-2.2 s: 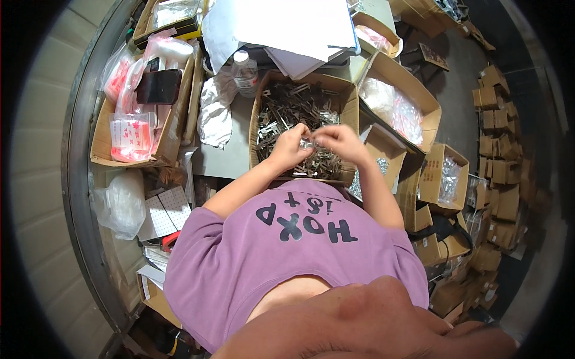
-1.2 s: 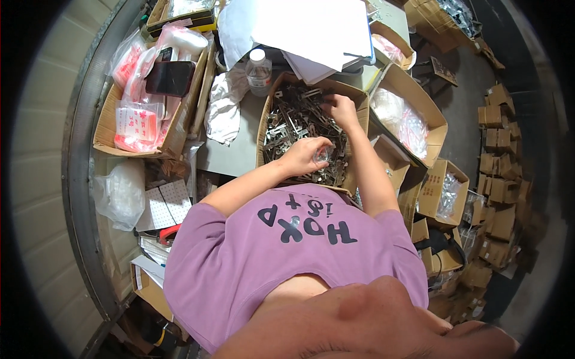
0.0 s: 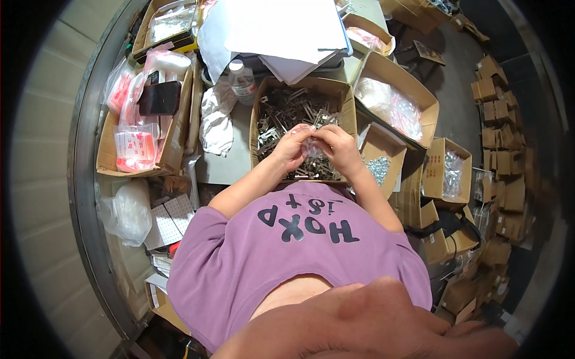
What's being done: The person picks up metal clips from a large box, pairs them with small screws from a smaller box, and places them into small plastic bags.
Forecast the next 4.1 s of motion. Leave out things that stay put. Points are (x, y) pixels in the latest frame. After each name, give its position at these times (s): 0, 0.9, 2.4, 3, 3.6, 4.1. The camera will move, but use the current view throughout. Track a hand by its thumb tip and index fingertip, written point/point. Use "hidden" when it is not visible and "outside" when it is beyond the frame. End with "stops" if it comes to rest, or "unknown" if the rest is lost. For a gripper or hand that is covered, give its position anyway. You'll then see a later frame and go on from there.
small clear plastic bag: (309, 144) (333, 140) (336, 145) (334, 139) (331, 137) (341, 141)
left hand: (311, 127)/(311, 128) (344, 154)/(342, 134) (342, 158)/(343, 141) (340, 151)/(340, 134) (338, 149)/(338, 130) (337, 138)/(338, 132)
right hand: (318, 141)/(318, 134) (371, 143)/(370, 139) (364, 97)/(362, 93) (363, 96)/(362, 94) (347, 125)/(345, 118) (347, 145)/(349, 140)

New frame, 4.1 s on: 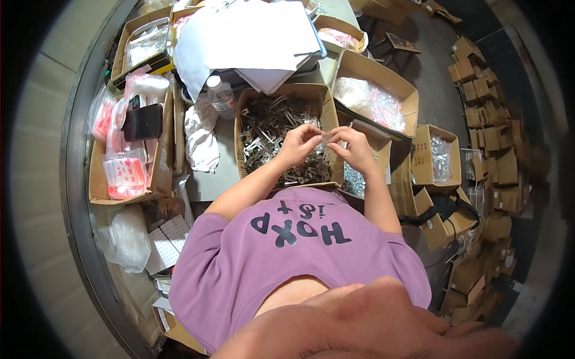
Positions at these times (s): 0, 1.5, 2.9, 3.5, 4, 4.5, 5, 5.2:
small clear plastic bag: hidden hidden (331, 148) (314, 144) (296, 123) (301, 125) (312, 132) (320, 144)
flat metal clip: hidden hidden hidden hidden hidden (317, 155) (336, 136) (327, 137)
left hand: (321, 140)/(321, 134) (320, 139)/(318, 136) (325, 146)/(324, 146) (320, 146)/(321, 133) (309, 131)/(300, 115) (313, 131)/(303, 114) (317, 143)/(315, 126) (324, 156)/(325, 138)
right hand: (331, 146)/(333, 141) (386, 124)/(386, 123) (336, 140)/(339, 134) (326, 151)/(324, 142) (319, 158)/(315, 154) (321, 154)/(319, 150) (339, 133)/(342, 124) (332, 133)/(337, 126)

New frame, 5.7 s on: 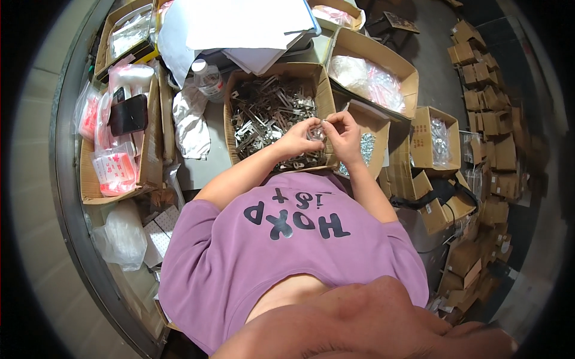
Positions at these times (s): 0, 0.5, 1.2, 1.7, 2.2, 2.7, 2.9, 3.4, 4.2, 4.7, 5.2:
small clear plastic bag: (315, 134) (314, 132) (312, 131) (313, 132) (316, 133) (316, 132) (314, 131) (315, 128) (311, 123) (310, 125) (321, 131)
left hand: (324, 147)/(324, 128) (323, 144)/(325, 126) (323, 143)/(324, 126) (323, 144)/(324, 127) (323, 146)/(325, 128) (324, 146)/(325, 128) (324, 144)/(324, 127) (324, 142)/(325, 124) (321, 138)/(321, 118) (320, 136)/(323, 121) (317, 123)/(317, 123)
right hand: (323, 123)/(326, 123) (363, 134)/(361, 128) (358, 132)/(360, 130) (358, 129)/(359, 126) (342, 122)/(344, 119) (342, 74)/(340, 70) (339, 78)/(333, 74) (341, 79)/(338, 75) (338, 73)/(335, 69) (322, 123)/(320, 119) (325, 128)/(329, 125)

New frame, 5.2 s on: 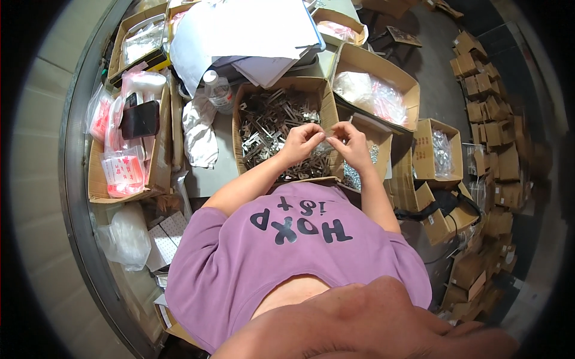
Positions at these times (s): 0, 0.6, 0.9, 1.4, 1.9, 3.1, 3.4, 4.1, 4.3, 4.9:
small clear plastic bag: (325, 144) (349, 135) (446, 136) hidden hidden hidden hidden hidden hidden hidden
small clear plastic bag: hidden hidden hidden hidden (361, 116) (326, 142) (317, 143) (326, 156) (323, 148) (326, 159)
left hand: (322, 136)/(322, 135) (317, 129)/(320, 132) (323, 133)/(323, 132) (317, 129)/(318, 131) (328, 141)/(327, 127) (325, 147)/(326, 137) (319, 147)/(321, 132) (330, 162)/(333, 160) (328, 160)/(322, 158) (328, 172)/(321, 167)
right hand: (329, 140)/(333, 138) (363, 142)/(366, 146) (443, 134)/(439, 137) (381, 109)/(388, 115) (369, 117)/(369, 106) (330, 151)/(330, 143) (323, 151)/(320, 143) (307, 106)/(307, 103) (308, 104)/(309, 101) (305, 107)/(306, 105)

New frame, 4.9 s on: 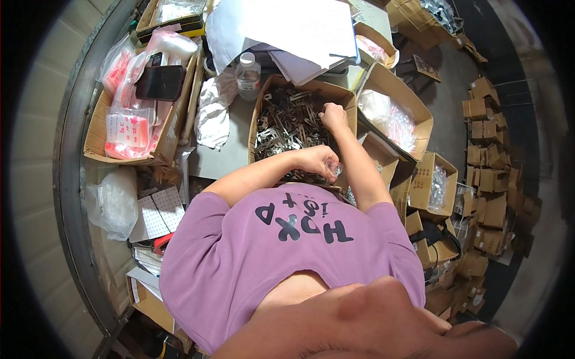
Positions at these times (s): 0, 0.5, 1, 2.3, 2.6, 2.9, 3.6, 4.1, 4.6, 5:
small clear plastic bag: (334, 168) (335, 168) (335, 170) (329, 138) (325, 134) (328, 133) (326, 135) (331, 147) (329, 157) (331, 155)
left hand: (333, 181)/(328, 175) (334, 181)/(328, 174) (332, 184)/(327, 176) (335, 138)/(337, 134) (331, 133)/(332, 128) (332, 133)/(331, 127) (335, 139)/(330, 131) (333, 156)/(339, 139) (329, 169)/(335, 154) (334, 170)/(339, 156)
right hand: (322, 113)/(324, 111) (320, 113)/(328, 113) (321, 140)/(317, 132) (345, 153)/(345, 141) (343, 153)/(340, 140) (349, 146)/(347, 144) (352, 145)/(354, 136) (334, 166)/(328, 152) (336, 174)/(333, 153) (339, 153)/(341, 148)

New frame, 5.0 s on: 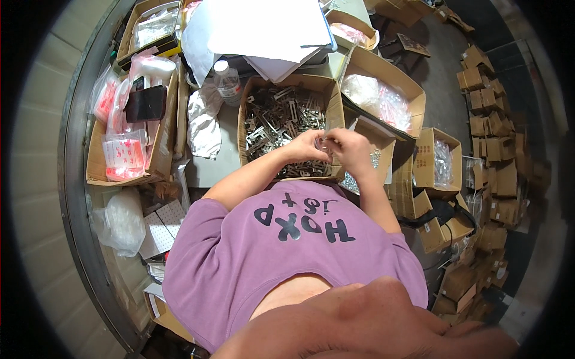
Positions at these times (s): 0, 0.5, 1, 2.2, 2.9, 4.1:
left hand: (328, 160)/(331, 146) (331, 154)/(331, 140) (331, 154)/(330, 140) (331, 150)/(330, 136) (329, 151)/(328, 136) (323, 131)/(323, 133)
right hand: (329, 142)/(330, 137) (366, 133)/(365, 130) (357, 140)/(357, 135) (348, 94)/(346, 90) (343, 111)/(342, 108) (340, 146)/(344, 144)

